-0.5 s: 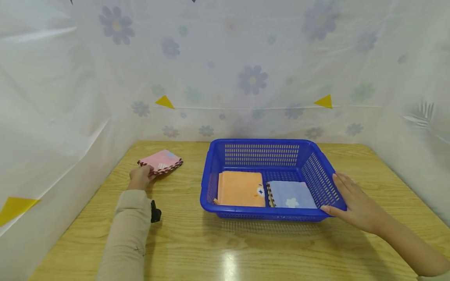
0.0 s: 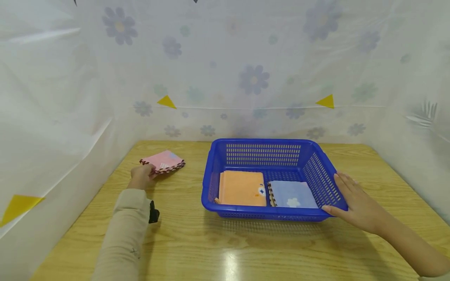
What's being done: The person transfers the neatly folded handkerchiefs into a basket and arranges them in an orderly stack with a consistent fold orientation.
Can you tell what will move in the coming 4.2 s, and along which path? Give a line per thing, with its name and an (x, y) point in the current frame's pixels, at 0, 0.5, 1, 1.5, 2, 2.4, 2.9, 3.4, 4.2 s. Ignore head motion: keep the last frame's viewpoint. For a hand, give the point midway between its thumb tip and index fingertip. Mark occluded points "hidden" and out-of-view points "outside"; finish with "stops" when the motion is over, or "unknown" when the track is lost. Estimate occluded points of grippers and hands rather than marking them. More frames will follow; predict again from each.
pink folded handkerchief with checkered trim: (163, 162) (164, 161) (165, 161) (166, 160) (165, 159) (167, 157) (170, 154) (174, 148) (179, 139)
left hand: (155, 167) (153, 165) (153, 161) (155, 157) (156, 154) (159, 150) (162, 146) (168, 140) (171, 132)

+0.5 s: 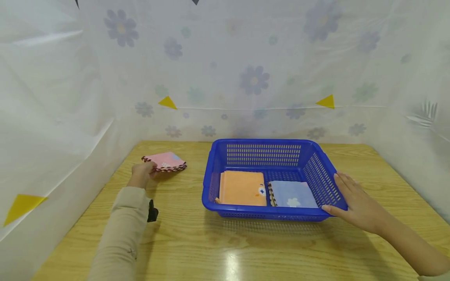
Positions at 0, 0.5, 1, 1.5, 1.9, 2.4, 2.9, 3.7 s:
pink folded handkerchief with checkered trim: (165, 162) (166, 161) (167, 160) (166, 160) (168, 158) (171, 154) (175, 149) (180, 140)
left hand: (154, 165) (154, 161) (156, 157) (156, 155) (159, 151) (162, 147) (169, 141) (171, 132)

